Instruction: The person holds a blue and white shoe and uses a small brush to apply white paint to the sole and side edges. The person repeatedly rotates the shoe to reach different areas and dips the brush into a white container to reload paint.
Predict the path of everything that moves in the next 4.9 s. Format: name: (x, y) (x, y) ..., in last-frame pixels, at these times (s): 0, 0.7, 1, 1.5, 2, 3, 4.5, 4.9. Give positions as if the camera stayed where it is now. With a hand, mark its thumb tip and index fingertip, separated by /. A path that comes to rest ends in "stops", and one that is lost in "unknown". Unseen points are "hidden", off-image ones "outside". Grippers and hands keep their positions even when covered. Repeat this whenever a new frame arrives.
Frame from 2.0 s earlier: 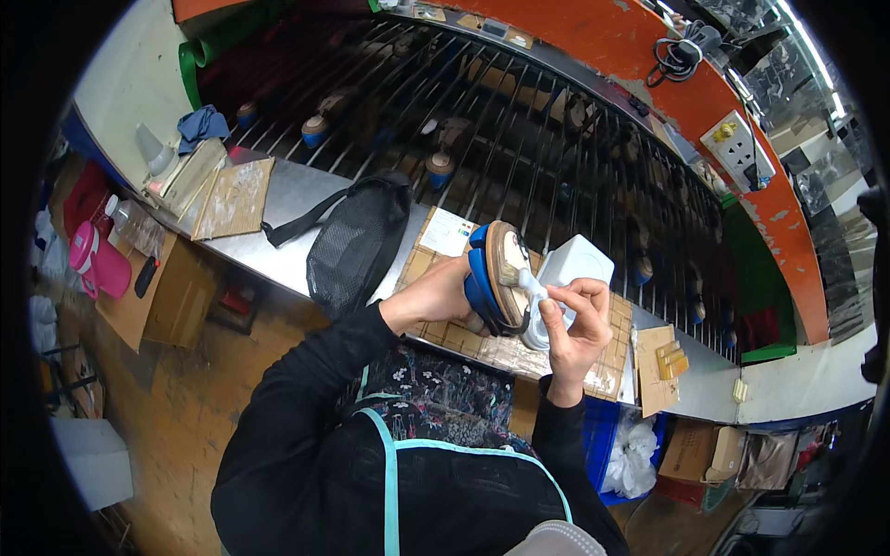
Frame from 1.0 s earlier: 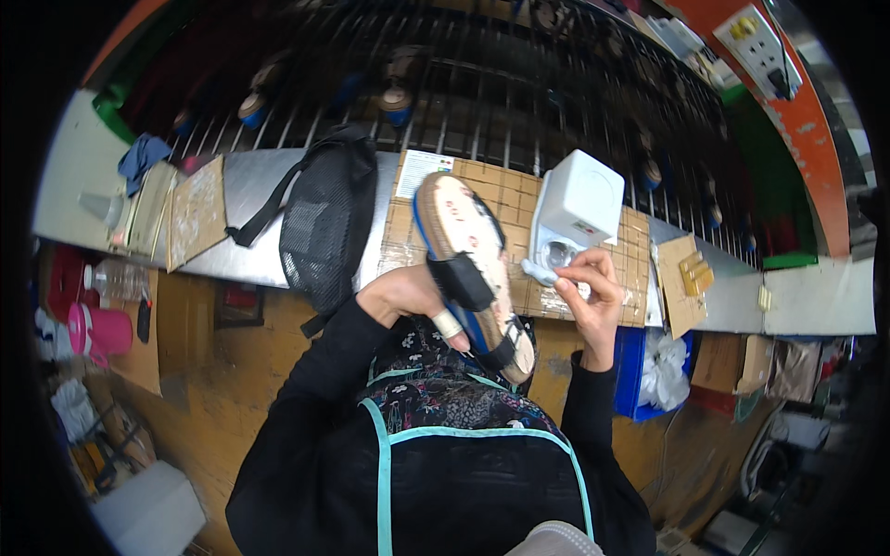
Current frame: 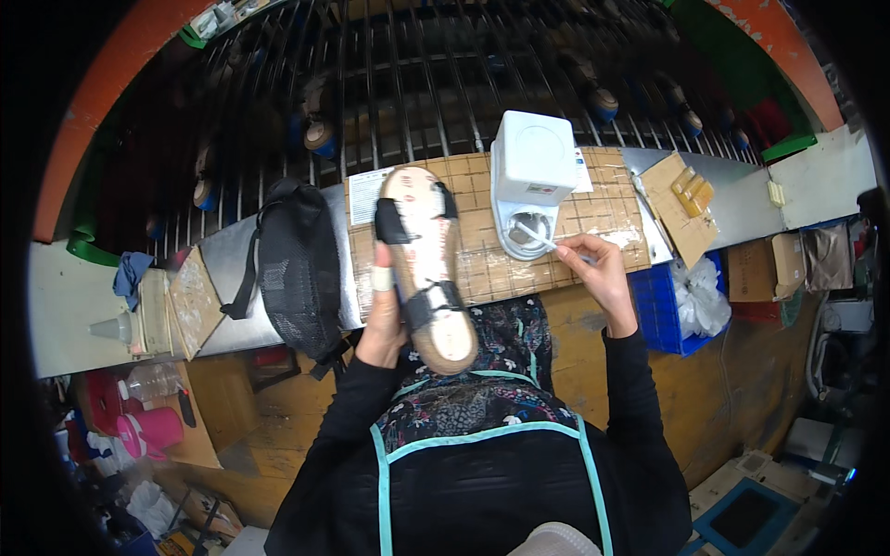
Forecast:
black-strapped sandal on blue last: (424, 270) (435, 268) (433, 269) (440, 267) (437, 269) (423, 267) (444, 265) (406, 258)
small white brush: (538, 238) (458, 214) (457, 215) (477, 229) (479, 243) (467, 270) (494, 212) (489, 303)
left hand: (374, 244)/(425, 236) (416, 272)/(441, 248) (419, 275)/(436, 251) (421, 255)/(445, 245) (384, 239)/(434, 223) (388, 243)/(425, 241) (405, 234)/(445, 227) (375, 235)/(401, 220)
right hand: (555, 247)/(555, 244) (492, 232)/(495, 214) (489, 227)/(491, 208) (513, 234)/(513, 213) (504, 257)/(506, 244) (498, 277)/(500, 258) (516, 248)/(517, 233) (512, 305)/(510, 290)

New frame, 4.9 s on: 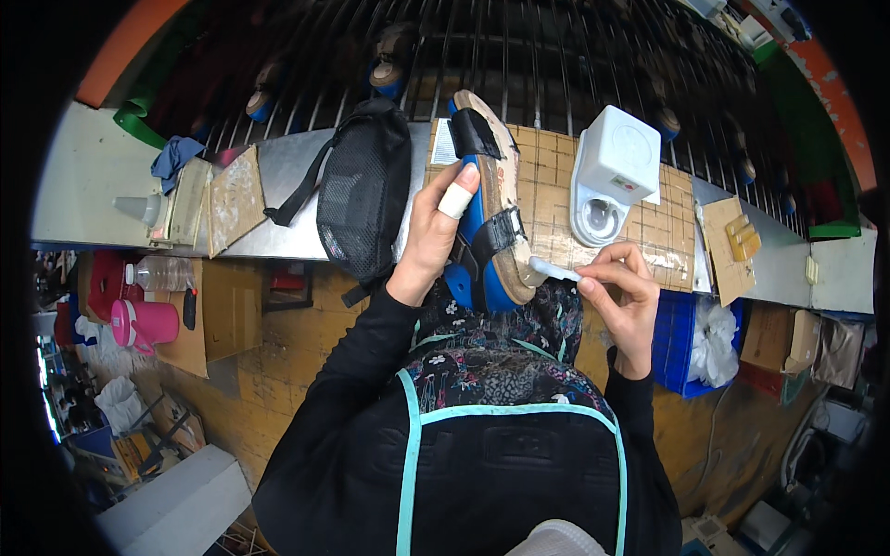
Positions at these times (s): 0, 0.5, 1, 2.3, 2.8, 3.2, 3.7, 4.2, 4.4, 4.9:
black-strapped sandal on blue last: (489, 204) (479, 199) (489, 195) (479, 206) (517, 194) (498, 124) (490, 60) (492, 48) stops
black-strapped sandal on blue last, blue mark on sole: (662, 108) (662, 108) (662, 108) (662, 108) (662, 108) (662, 108) (662, 108) (642, 82) (646, 96) (706, 143)
small white brush: (555, 271) (544, 247) (556, 254) (503, 267) (588, 138) (643, 192) (674, 198) (656, 103) (673, 99) (792, 240)
left hand: (470, 170)/(491, 169) (472, 173)/(472, 163) (474, 142)/(502, 150) (444, 153)/(498, 161) (459, 167)/(508, 160) (473, 116)/(517, 130) (451, 75)/(478, 71) (514, 126)/(544, 126) (515, 123)/(547, 124) (539, 171)/(599, 170)
right hand: (576, 279)/(578, 264) (569, 268)/(576, 252) (575, 268)/(584, 248) (541, 272)/(541, 254) (607, 166)/(619, 152) (650, 214)/(659, 206) (677, 217)/(681, 212) (634, 111)/(659, 119) (644, 107)/(674, 111) (724, 237)/(748, 232)

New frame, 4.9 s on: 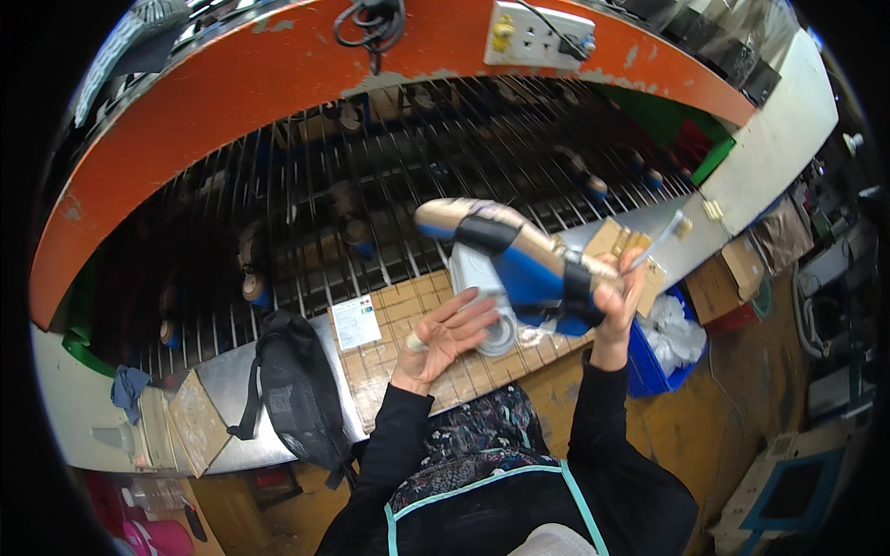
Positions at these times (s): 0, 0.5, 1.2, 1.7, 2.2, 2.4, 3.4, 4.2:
black-strapped sandal on blue last, blue mark on sole: (517, 261) (390, 408) (332, 432) (424, 389) (435, 380) (437, 385) (428, 385) (423, 382)
small white brush: (658, 240) (541, 333) (511, 327) (506, 335) (465, 352) (461, 339) (460, 353) (458, 347)
left hand: (420, 329)/(470, 293) (416, 447)/(390, 367) (377, 436)/(290, 381) (409, 363)/(392, 334) (432, 362)/(418, 354) (432, 369)/(421, 363) (422, 368)/(418, 362) (422, 367)/(414, 361)
right hand: (594, 288)/(618, 262) (546, 345)/(549, 344) (531, 329)/(537, 328) (524, 335)/(524, 336) (489, 364)/(493, 348) (484, 354)/(489, 338) (491, 349)/(491, 332) (493, 350)/(493, 335)

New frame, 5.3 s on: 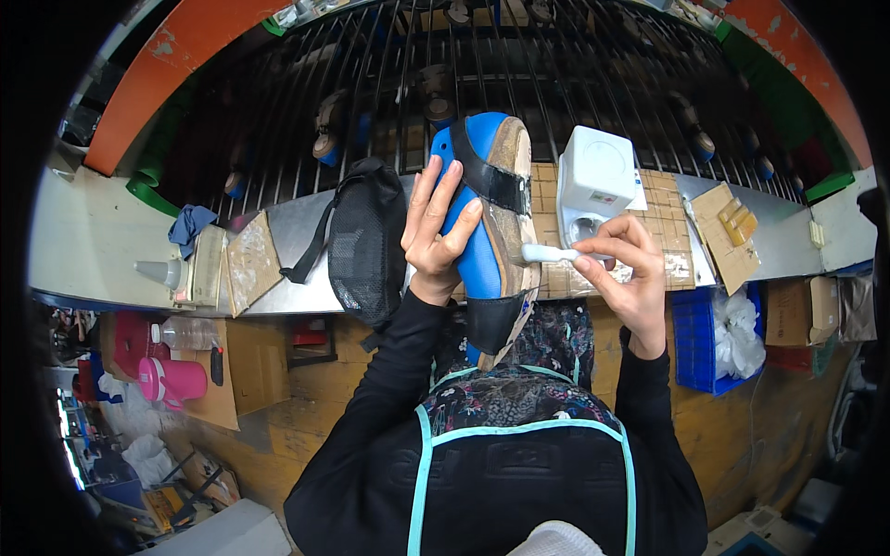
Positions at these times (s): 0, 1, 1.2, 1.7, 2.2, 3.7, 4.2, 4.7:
black-strapped sandal on blue last, blue mark on sole: (492, 236) (479, 224) (481, 219) (483, 218) (479, 206) (496, 217) (491, 213) (488, 202)
small white brush: (549, 254) (548, 260) (546, 287) (545, 245) (541, 287) (575, 276) (550, 262) (552, 255)
left hand: (488, 212)/(482, 200) (477, 196)/(452, 180) (484, 196)/(450, 169) (480, 194)/(455, 169) (474, 184)/(450, 153) (477, 201)/(464, 176) (470, 203)/(458, 172) (464, 194)/(449, 163)
right hand: (573, 264)/(578, 247) (564, 275)/(564, 263) (561, 300)/(562, 285) (561, 264)/(570, 247) (559, 292)/(568, 275) (584, 289)/(578, 281) (564, 287)/(569, 265) (565, 276)/(571, 257)

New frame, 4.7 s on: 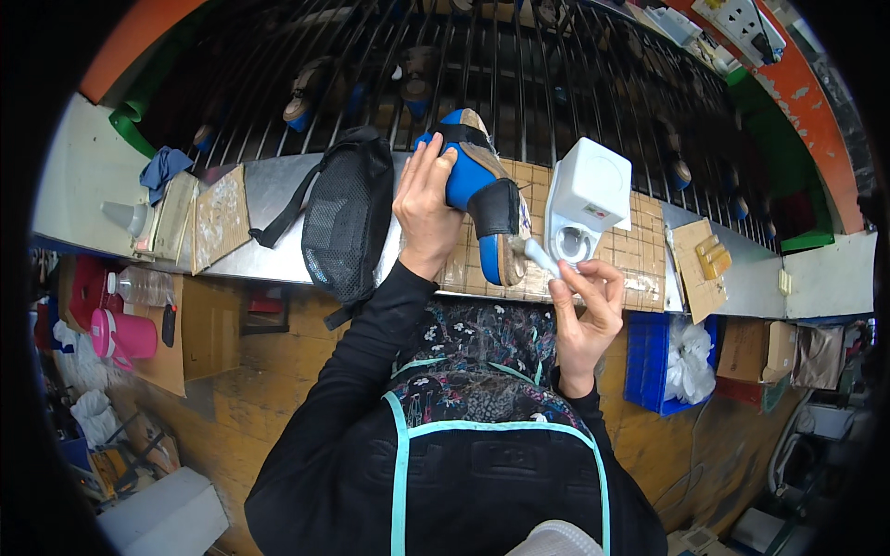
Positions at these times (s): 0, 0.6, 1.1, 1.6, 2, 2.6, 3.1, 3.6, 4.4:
black-strapped sandal on blue last, blue mark on sole: (484, 195) (489, 193) (503, 195) (508, 209) (515, 236) (515, 269) (480, 263) (412, 245) (496, 252)
small white brush: (542, 259) (553, 250) (555, 250) (549, 217) (551, 219) (556, 240) (593, 262) (583, 257) (530, 245)
left hand: (459, 182)/(453, 147) (462, 179)/(461, 145) (478, 188)/(473, 162) (486, 248)/(490, 187) (492, 310)/(507, 245) (495, 341)/(522, 293) (449, 273)/(488, 244) (401, 214)/(448, 212) (471, 245)/(493, 235)
right hand: (552, 282)/(561, 264) (558, 276)/(569, 257) (554, 270)/(565, 250) (551, 238)/(561, 217) (553, 244)/(561, 221) (557, 253)/(565, 234) (605, 280)/(608, 270) (602, 270)/(604, 267) (550, 266)/(558, 248)

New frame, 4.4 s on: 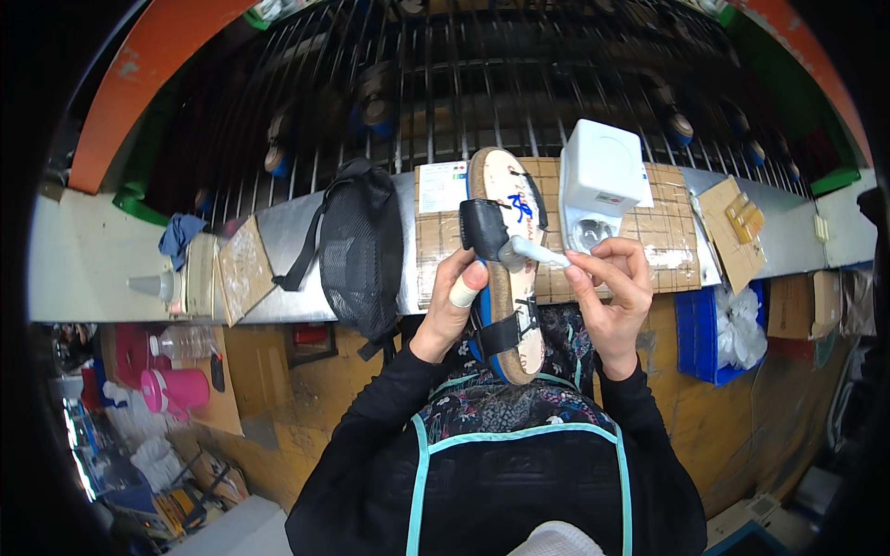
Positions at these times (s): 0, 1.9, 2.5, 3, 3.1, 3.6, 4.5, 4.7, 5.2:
black-strapped sandal on blue last, blue mark on sole: (506, 265) (497, 281) (487, 251) (491, 244) (484, 245) (453, 245) (448, 247) (453, 247) (457, 286)
small white brush: (540, 253) (535, 252) (536, 281) (536, 270) (532, 291) (521, 304) (502, 291) (498, 291) (464, 306)
left hand: (474, 269)/(505, 245) (471, 263)/(500, 257) (461, 229)/(490, 222) (462, 219)/(493, 213) (454, 217)/(491, 213) (422, 222)/(451, 208) (416, 208)/(451, 203) (422, 205)/(463, 205) (447, 257)/(492, 267)
right hand: (565, 271)/(570, 251) (565, 273)/(570, 256) (560, 295)/(565, 277) (566, 286)/(569, 267) (563, 294)/(563, 276) (553, 308)/(553, 293) (541, 297)/(540, 280) (535, 295)/(536, 275) (507, 296)/(501, 278)

